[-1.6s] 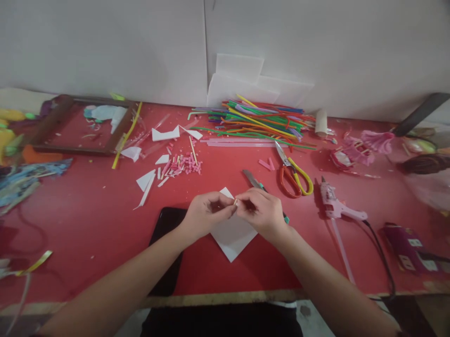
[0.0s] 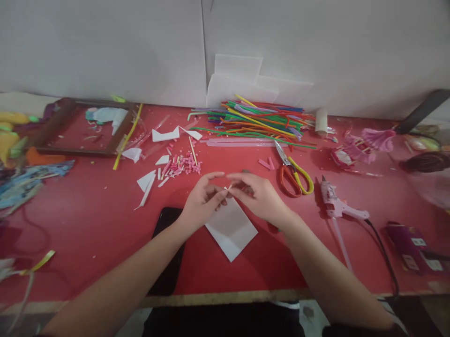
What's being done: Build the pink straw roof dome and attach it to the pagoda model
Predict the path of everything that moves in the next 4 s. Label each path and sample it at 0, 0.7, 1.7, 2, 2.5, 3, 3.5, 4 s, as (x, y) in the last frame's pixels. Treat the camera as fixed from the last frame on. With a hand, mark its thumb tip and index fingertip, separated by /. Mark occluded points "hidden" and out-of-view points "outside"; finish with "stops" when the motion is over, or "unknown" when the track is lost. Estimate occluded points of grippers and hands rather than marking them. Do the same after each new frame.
white rectangular foam sheet: (229, 225) (240, 239) (237, 237) stops
small pale stick: (230, 188) (241, 205) (234, 206) stops
left hand: (228, 190)/(223, 177) (228, 246)/(238, 220) (243, 238)/(239, 221) stops
right hand: (232, 189)/(225, 181) (252, 210)/(246, 211) (242, 207)/(234, 208) (243, 206)/(234, 206) (242, 207)/(234, 207) (245, 206)/(238, 202) (258, 194)/(259, 193) (269, 204)/(243, 201)

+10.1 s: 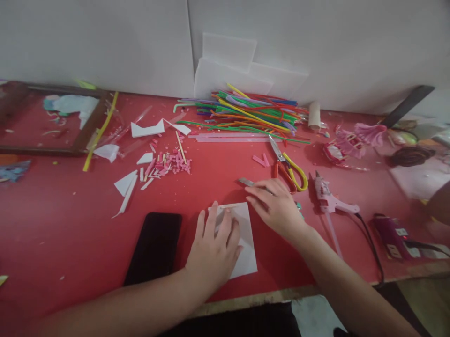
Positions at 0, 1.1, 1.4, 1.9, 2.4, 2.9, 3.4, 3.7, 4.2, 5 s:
small pale stick: (229, 206) (239, 213) stops
left hand: (241, 242)/(237, 221) (250, 260)/(237, 229) (248, 260)/(238, 228) (248, 258)/(241, 227) stops
right hand: (251, 197)/(245, 190) (247, 213)/(243, 217) (247, 213)/(244, 218) (251, 216)/(246, 215) (256, 216)/(251, 215) (247, 215)/(241, 218) (245, 217)/(241, 222) (246, 215)/(241, 219) stops

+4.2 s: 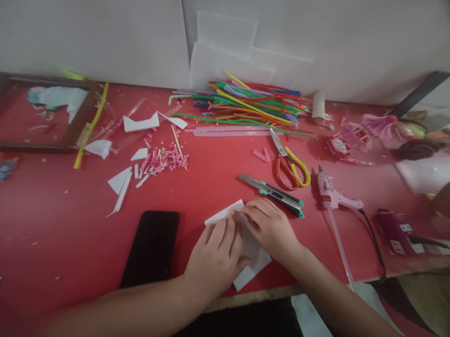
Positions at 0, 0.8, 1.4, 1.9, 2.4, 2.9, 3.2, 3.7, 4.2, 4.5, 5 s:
white rectangular foam sheet: (238, 243) (238, 243) (238, 243) (234, 239) (229, 239) (229, 239) (229, 239) (229, 239) (232, 241) (233, 239) (239, 240)
small pale stick: (237, 212) (238, 211) (237, 210) (241, 209) (231, 205) (239, 198) (243, 194) (242, 195) (241, 197) (237, 213) (235, 207)
left hand: (248, 253)/(239, 226) (247, 253)/(240, 226) (247, 253)/(239, 225) (236, 255)/(246, 247) (239, 253)/(235, 234) (234, 260)/(231, 228) (236, 260)/(233, 228) (236, 257)/(232, 228) (255, 278)/(238, 229) (251, 266)/(238, 225) (236, 279)/(234, 228)
right hand: (245, 213)/(240, 216) (247, 214)/(239, 215) (246, 214)/(240, 215) (252, 205)/(244, 210) (236, 202)/(231, 206) (234, 201)/(228, 206) (251, 197)/(239, 195) (231, 203)/(228, 208) (251, 198)/(244, 196) (249, 211)/(240, 213) (243, 210)/(236, 209)

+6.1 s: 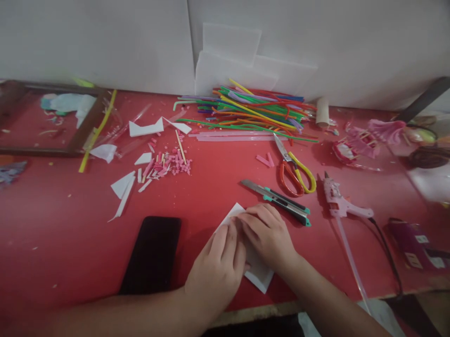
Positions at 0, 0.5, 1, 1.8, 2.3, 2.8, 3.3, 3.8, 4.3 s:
teal and black utility knife: (276, 199) (276, 199) (276, 199) (278, 205) (277, 207) (274, 208) (274, 207) (276, 210) (279, 210)
right hand: (245, 220)/(237, 220) (245, 219)/(236, 219) (264, 211)/(257, 208) (277, 211)/(261, 205) (273, 210)/(251, 211) (268, 213)/(249, 212) (268, 213)/(250, 213) (267, 215)/(250, 211) (270, 214)/(254, 211)

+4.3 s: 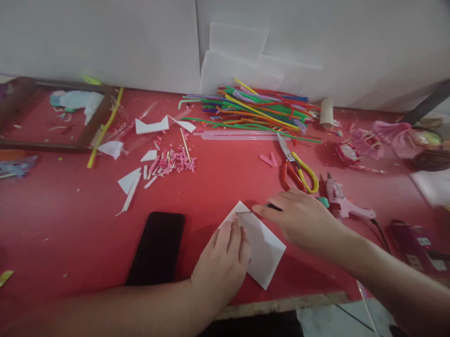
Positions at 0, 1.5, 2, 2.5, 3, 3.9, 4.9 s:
teal and black utility knife: (281, 208) (282, 210) (285, 209) (285, 209) (288, 209) (274, 202) (280, 204)
left hand: (248, 250)/(243, 228) (249, 254)/(243, 229) (247, 257)/(244, 228) (248, 253)/(243, 230) (249, 251)/(242, 230) (246, 250)/(243, 230) (248, 260)/(242, 232)
right hand: (272, 212)/(257, 209) (277, 214)/(256, 209) (280, 212)/(259, 209) (284, 214)/(260, 210) (288, 213)/(262, 209) (274, 203)/(268, 197) (251, 216)/(248, 218)

